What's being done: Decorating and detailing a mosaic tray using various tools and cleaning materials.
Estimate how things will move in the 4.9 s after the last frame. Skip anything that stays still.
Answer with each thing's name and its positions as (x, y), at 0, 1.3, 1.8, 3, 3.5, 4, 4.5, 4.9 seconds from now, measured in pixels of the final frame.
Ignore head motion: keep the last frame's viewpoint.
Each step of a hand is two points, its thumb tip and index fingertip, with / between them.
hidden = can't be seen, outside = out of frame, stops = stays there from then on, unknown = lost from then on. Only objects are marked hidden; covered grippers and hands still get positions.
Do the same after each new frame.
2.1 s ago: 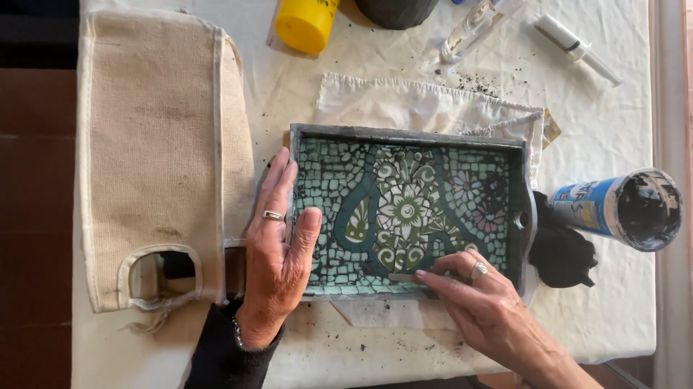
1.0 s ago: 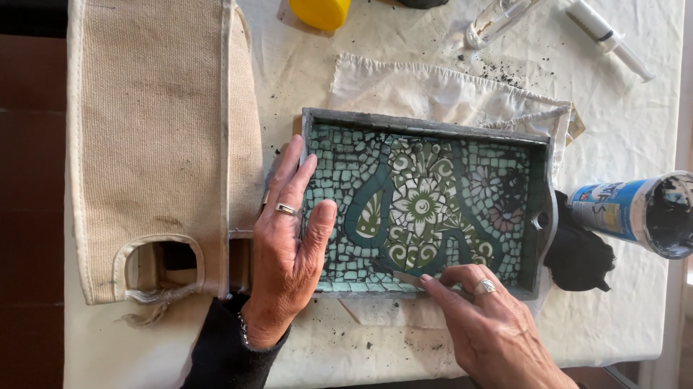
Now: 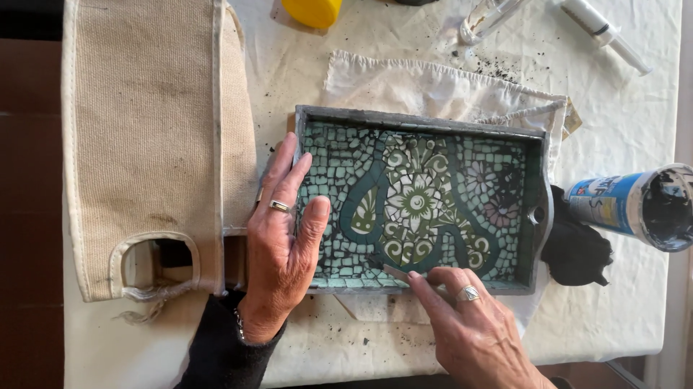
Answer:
small metal scraper blade: (397, 273) (396, 270) (399, 271) (400, 267) (393, 265) (386, 262) (388, 267) (390, 269)
right hand: (438, 307)/(411, 278) (431, 299)/(411, 271) (434, 303)/(415, 276) (436, 297)/(415, 271) (428, 294)/(408, 266) (424, 293)/(403, 263) (425, 298)/(404, 269) (425, 302)/(405, 272)

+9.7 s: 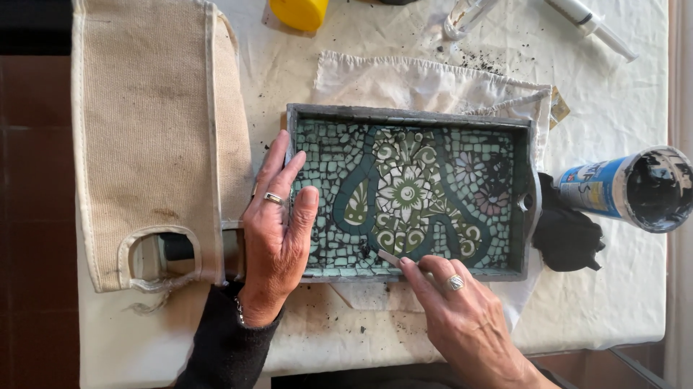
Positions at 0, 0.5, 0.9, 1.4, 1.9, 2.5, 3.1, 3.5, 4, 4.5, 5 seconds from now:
right hand: (429, 293)/(407, 263) (437, 284)/(414, 262) (438, 292)/(414, 263) (437, 293)/(413, 261) (438, 293)/(413, 264) (438, 295)/(412, 263) (444, 286)/(414, 260) (444, 287)/(414, 260) (430, 279)/(403, 259) (441, 265)/(405, 249) (439, 269)/(409, 249)

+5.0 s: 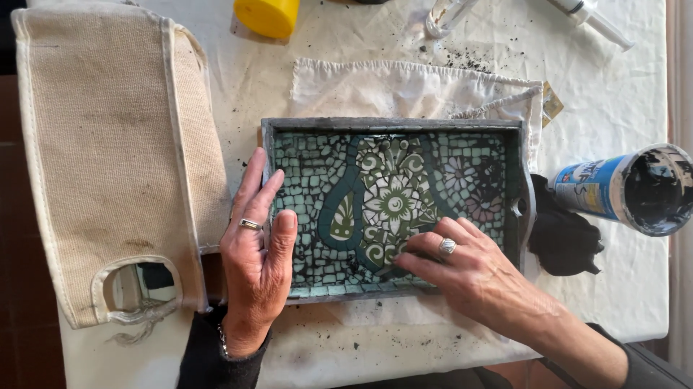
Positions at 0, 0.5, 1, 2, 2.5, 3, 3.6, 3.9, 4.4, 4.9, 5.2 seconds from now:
small metal scraper blade: (387, 269) (394, 271) (390, 267) hidden hidden (397, 287) (387, 281) (388, 281) (376, 285) (362, 279) (359, 279)
left hand: (295, 214)/(285, 177) (295, 214)/(285, 177) (295, 214)/(286, 178) (169, 231)/(167, 209) (152, 272)/(140, 246) (279, 226)/(266, 188) (276, 229)/(261, 192) stops
right hand: (431, 278)/(398, 259) (433, 284)/(406, 262) (429, 275)/(402, 258) (344, 289)/(329, 277) (284, 310)/(268, 300) (441, 302)/(415, 282) (424, 304)/(402, 276) (427, 303)/(403, 275) (418, 305)/(394, 278) (410, 306)/(379, 275) (399, 303)/(375, 277)

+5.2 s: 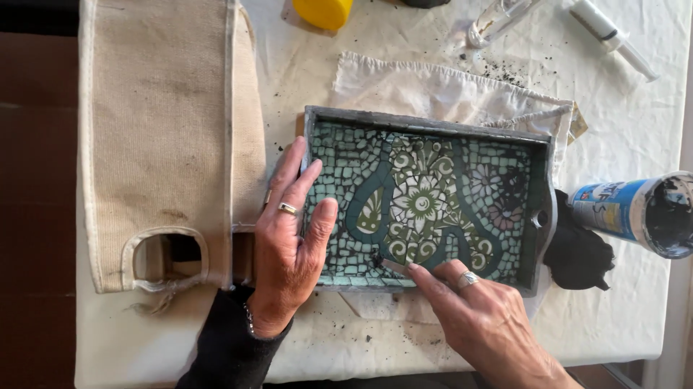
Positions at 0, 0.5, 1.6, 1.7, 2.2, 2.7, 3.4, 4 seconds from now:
small metal scraper blade: (396, 267) (397, 268) (390, 268) (384, 260) (391, 268) (391, 268) (386, 265) (392, 271)
right hand: (434, 295)/(415, 266) (437, 296)/(415, 271) (413, 288)/(402, 273) (409, 286)/(398, 270) (418, 291)/(403, 273) (419, 293)/(406, 273) (414, 287)/(398, 269) (420, 290)/(405, 273)

